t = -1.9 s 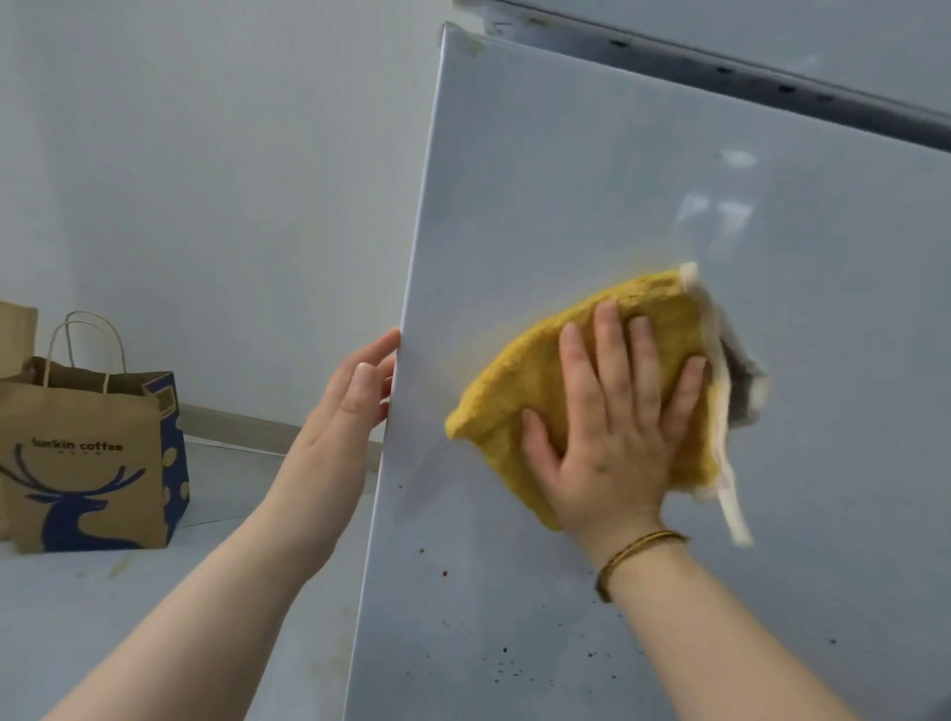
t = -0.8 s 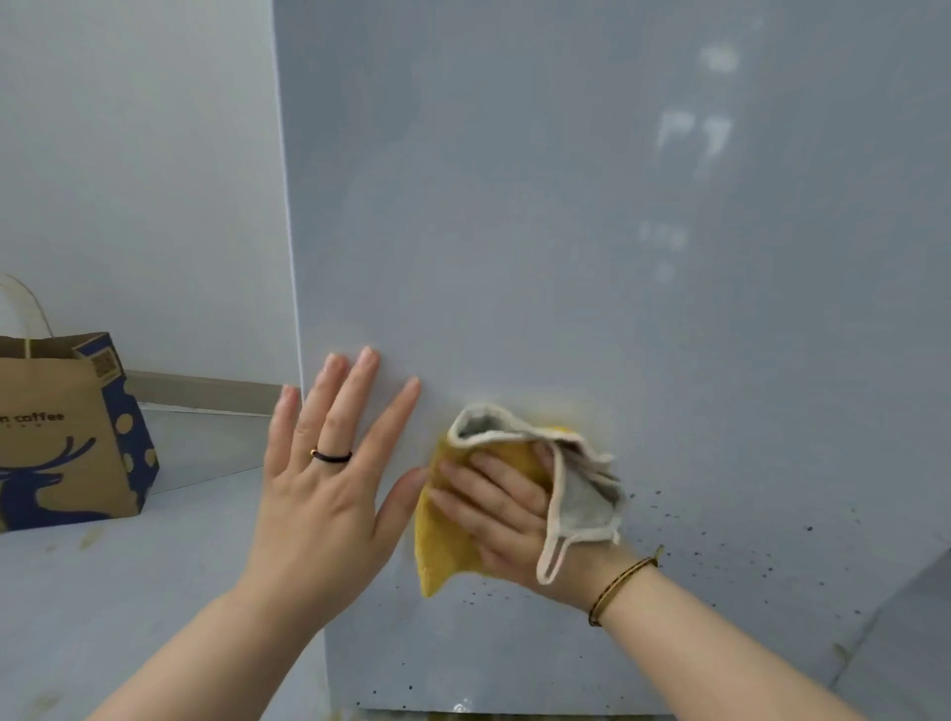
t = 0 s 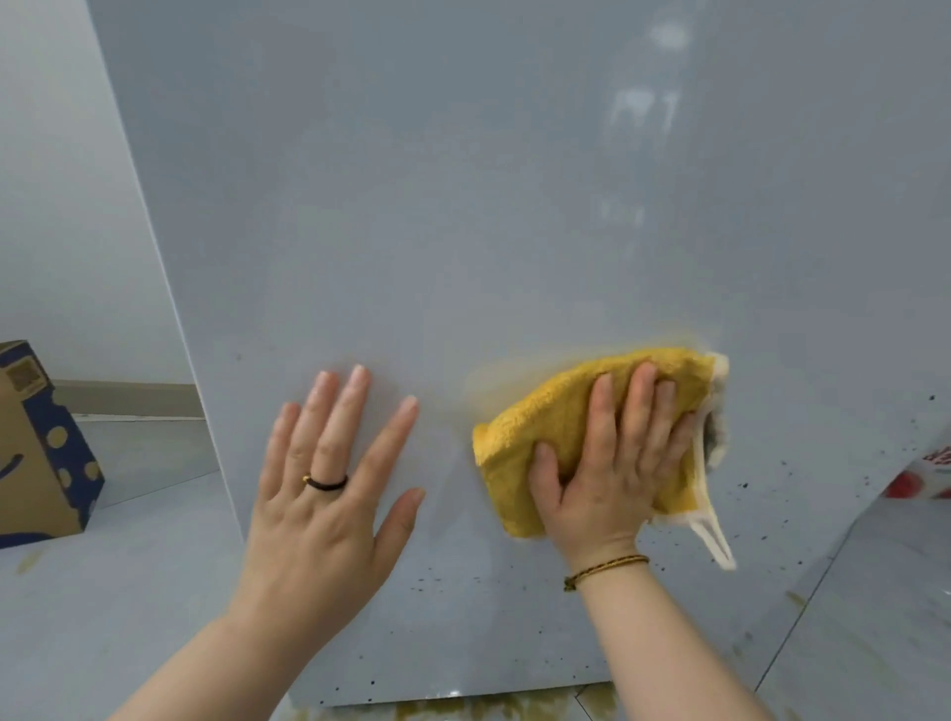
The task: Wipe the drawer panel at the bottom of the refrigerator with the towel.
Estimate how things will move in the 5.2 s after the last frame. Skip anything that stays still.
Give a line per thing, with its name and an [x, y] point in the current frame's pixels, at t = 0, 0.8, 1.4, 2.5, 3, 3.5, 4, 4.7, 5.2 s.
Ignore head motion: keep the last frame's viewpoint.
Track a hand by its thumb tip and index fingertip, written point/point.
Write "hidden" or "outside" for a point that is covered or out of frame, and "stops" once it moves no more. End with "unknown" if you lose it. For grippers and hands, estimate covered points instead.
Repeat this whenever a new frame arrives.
yellow towel with white trim: [606, 442] [697, 512] [789, 479] outside [874, 431] [764, 545] [757, 567] [674, 617] [659, 598]
left hand: [421, 464]/[408, 382] [446, 471]/[424, 385] [516, 480]/[521, 407] [563, 480]/[539, 395] [564, 478]/[540, 396] [563, 546]/[561, 474] [555, 555]/[567, 493] [549, 554]/[558, 494] [534, 563]/[563, 496]
right hand: [550, 426]/[618, 359] [665, 492]/[739, 452] [765, 448]/[848, 409] outside [931, 423]/outside [801, 524]/[824, 528] [780, 551]/[803, 544] [711, 618]/[715, 615] [612, 600]/[659, 565]

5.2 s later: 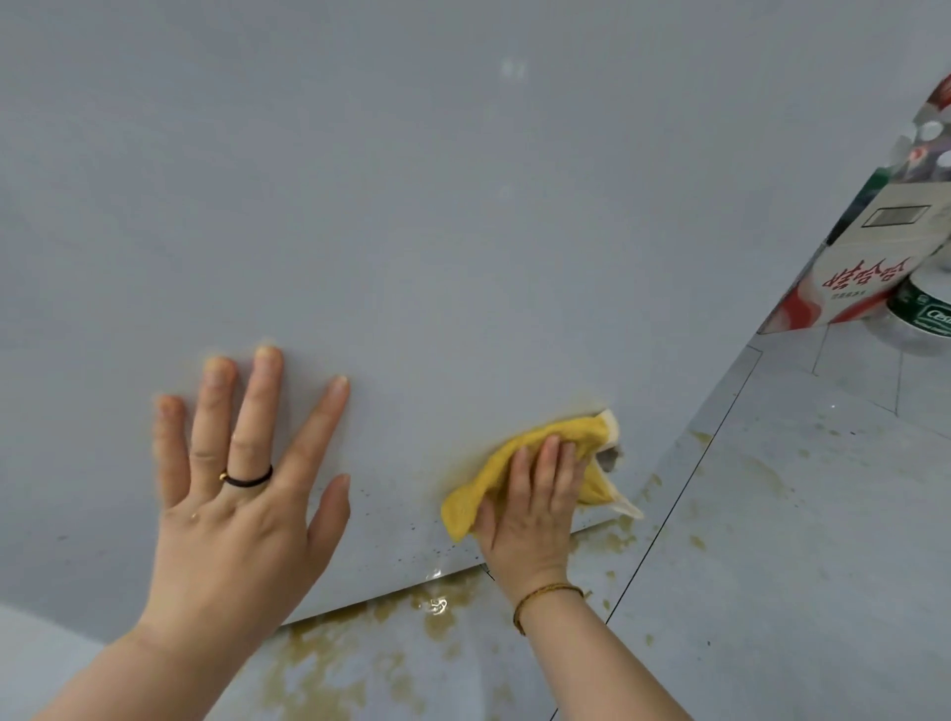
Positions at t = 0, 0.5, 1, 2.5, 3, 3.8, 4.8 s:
yellow towel with white trim: [535, 468] [503, 424] [414, 466] outside [6, 441] [76, 513] [328, 578]
left hand: [344, 460]/[347, 360] [184, 561]/[29, 478] [76, 556]/outside outside outside outside [89, 661]/[53, 550]
right hand: [484, 481]/[531, 430] [434, 427]/[494, 359] [392, 484]/[351, 450] unknown

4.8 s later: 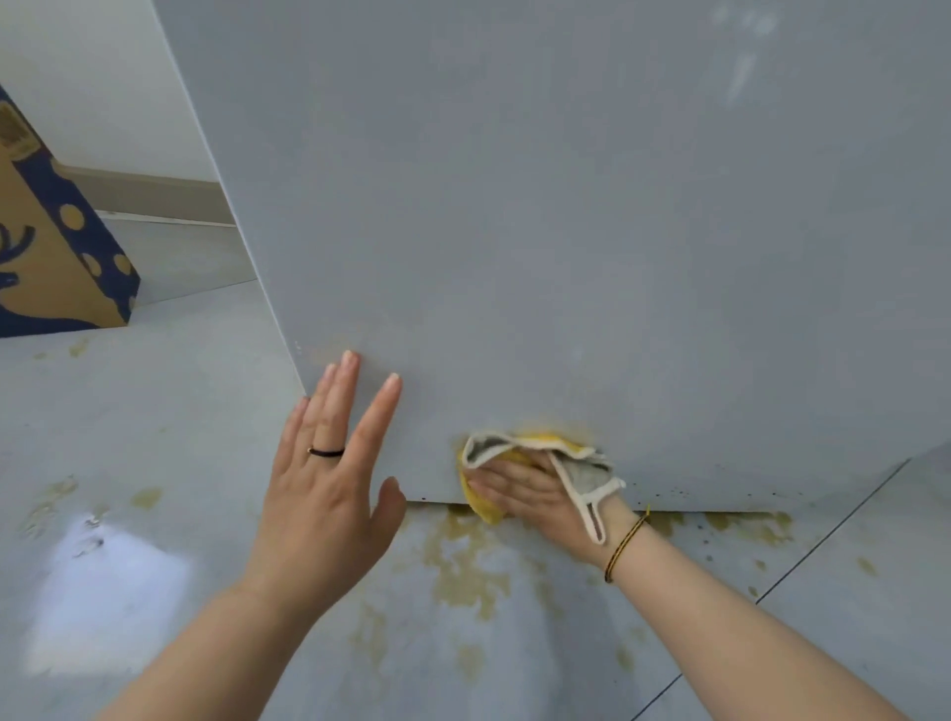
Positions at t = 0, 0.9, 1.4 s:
yellow towel with white trim: [535, 473] [732, 455] [816, 469]
left hand: [393, 469]/[391, 368] [507, 468]/[522, 390] [544, 495]/[583, 412]
right hand: [517, 494]/[483, 469] [772, 423]/[783, 438] [875, 447]/[843, 438]

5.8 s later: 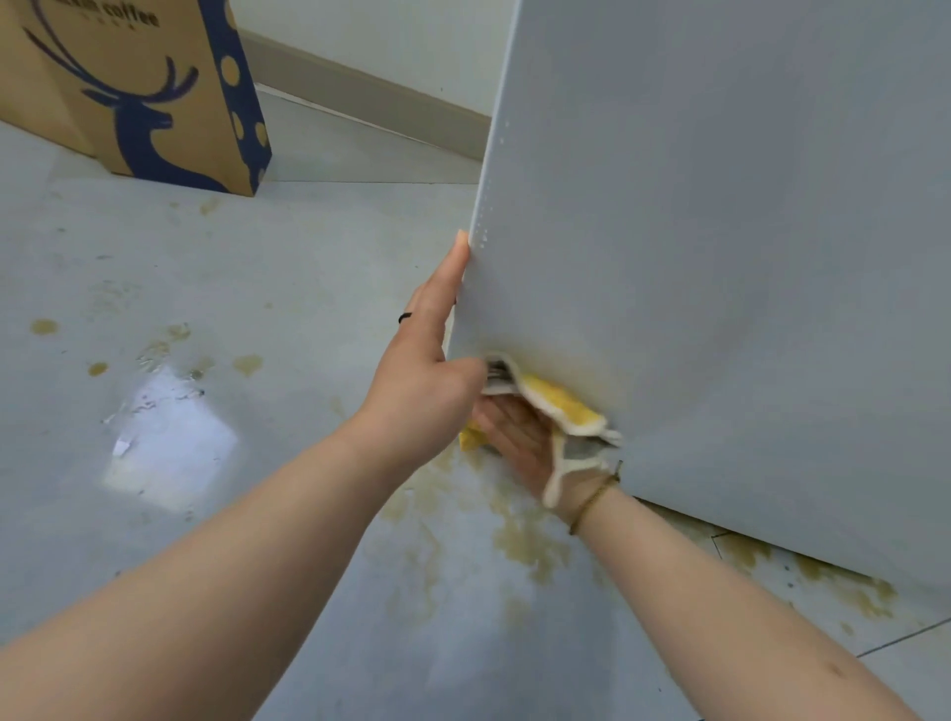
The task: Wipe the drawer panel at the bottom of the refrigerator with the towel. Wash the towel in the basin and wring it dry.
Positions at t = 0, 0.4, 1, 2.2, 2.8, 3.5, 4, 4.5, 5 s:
yellow towel with white trim: hidden [602, 299] [566, 313] [420, 414] hidden hidden hidden hidden hidden
left hand: [455, 369]/[469, 225] [420, 337]/[482, 221] [417, 282]/[481, 231] [388, 410]/[398, 384] unknown

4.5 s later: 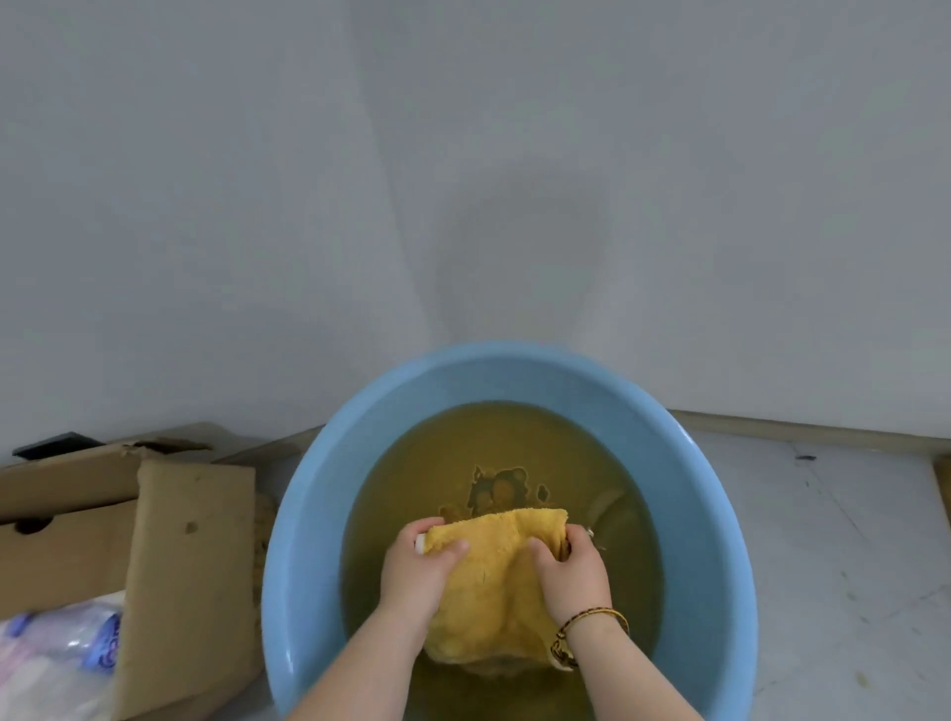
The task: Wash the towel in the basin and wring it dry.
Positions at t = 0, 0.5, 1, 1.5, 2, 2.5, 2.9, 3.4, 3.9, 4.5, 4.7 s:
yellow towel with white trim: [495, 586] [490, 574] [492, 471] [503, 506] [499, 509] [464, 533] [473, 533] [505, 558] [493, 539] [467, 536] [472, 529]
left hand: [462, 533]/[443, 513] [459, 495]/[443, 511] [509, 460]/[485, 450] [489, 426]/[495, 464] [506, 426]/[510, 439] [496, 450]/[481, 495] [507, 483]/[511, 472] [485, 534]/[499, 506] [511, 483]/[466, 485] [509, 447]/[500, 471] [512, 456]/[497, 479]
right hand: [531, 534]/[544, 520] [544, 529]/[545, 536] [464, 526]/[454, 475] [465, 539]/[497, 500] [467, 531]/[513, 495] [437, 582]/[453, 575] [522, 490]/[523, 499] [498, 559]/[503, 543] [507, 546]/[518, 520] [417, 568]/[431, 564] [429, 564]/[446, 565]

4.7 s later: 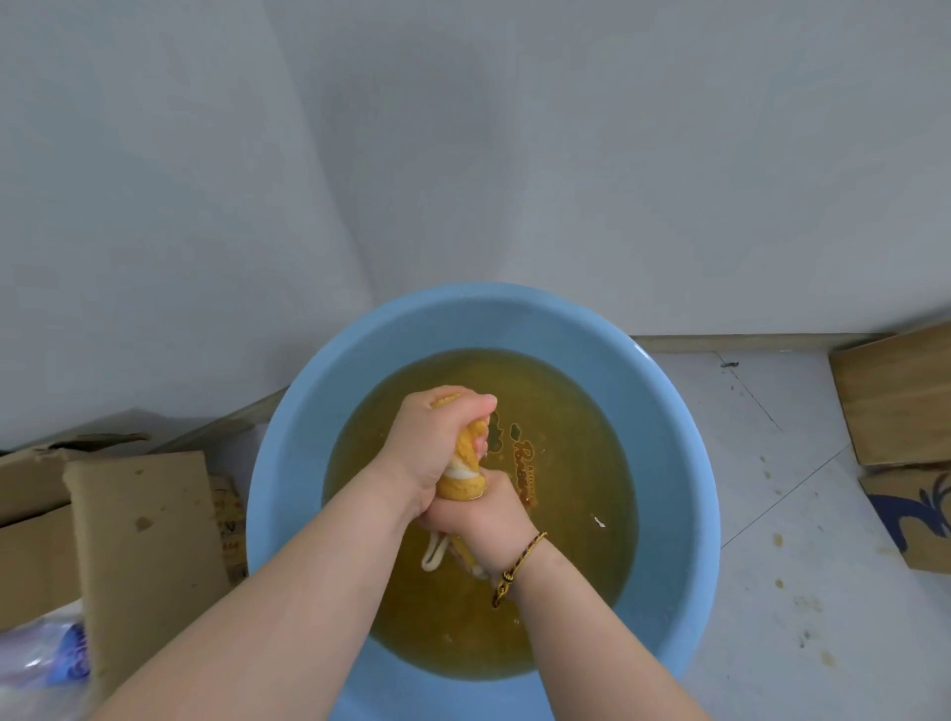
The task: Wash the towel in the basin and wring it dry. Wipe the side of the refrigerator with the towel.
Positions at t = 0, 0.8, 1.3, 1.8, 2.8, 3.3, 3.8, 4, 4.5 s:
yellow towel with white trim: [462, 476] [442, 485] [534, 443] outside hidden hidden hidden hidden hidden
left hand: [491, 399]/[483, 424] [478, 412]/[460, 443] [547, 402]/[559, 404] unknown
right hand: [421, 516]/[441, 514] [408, 540]/[424, 535] [456, 480]/[477, 443] outside unknown

